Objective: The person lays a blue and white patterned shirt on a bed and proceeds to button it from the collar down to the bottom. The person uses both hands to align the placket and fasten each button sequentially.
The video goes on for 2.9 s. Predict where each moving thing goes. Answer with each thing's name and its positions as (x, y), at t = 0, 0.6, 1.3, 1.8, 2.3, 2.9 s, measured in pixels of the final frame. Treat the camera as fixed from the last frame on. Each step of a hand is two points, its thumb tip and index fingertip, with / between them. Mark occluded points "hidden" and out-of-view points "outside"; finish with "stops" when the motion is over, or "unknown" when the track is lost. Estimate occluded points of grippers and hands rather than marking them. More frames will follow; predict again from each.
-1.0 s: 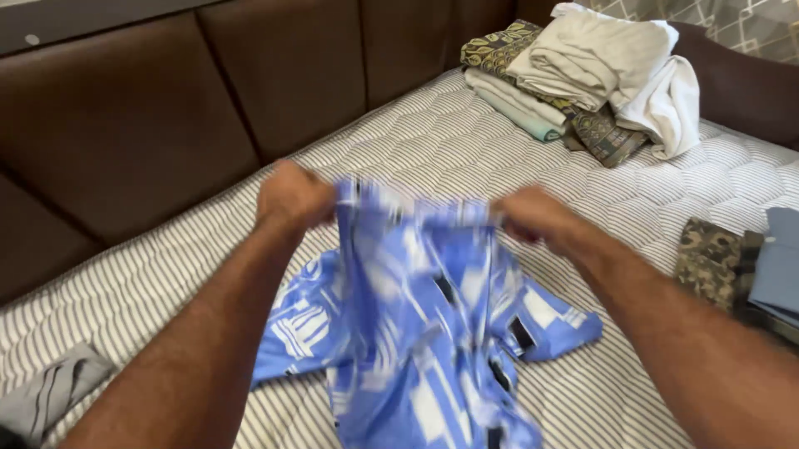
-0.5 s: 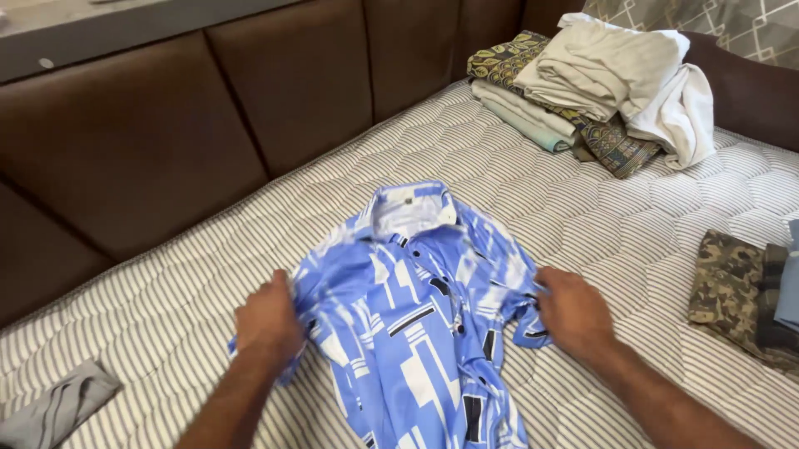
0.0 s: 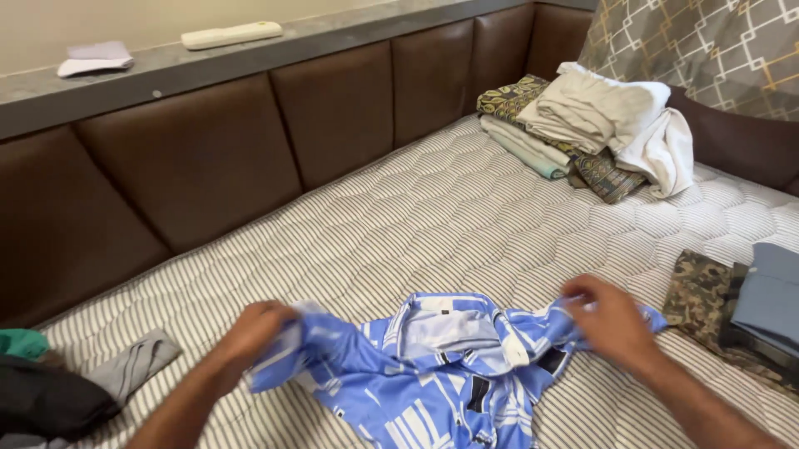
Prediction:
blue and white patterned shirt: (443, 387) (467, 386) (497, 385) (638, 346) (490, 411) (507, 416)
left hand: (291, 314)/(297, 324) (388, 331)/(399, 317) (430, 355)/(421, 311) (450, 352)/(457, 350) (329, 368)/(315, 376) (320, 409)/(305, 395)
right hand: (564, 307)/(559, 297) (482, 315)/(472, 325) (497, 254)/(475, 271) outside/(760, 117) (654, 291)/(659, 312) (702, 317)/(699, 318)

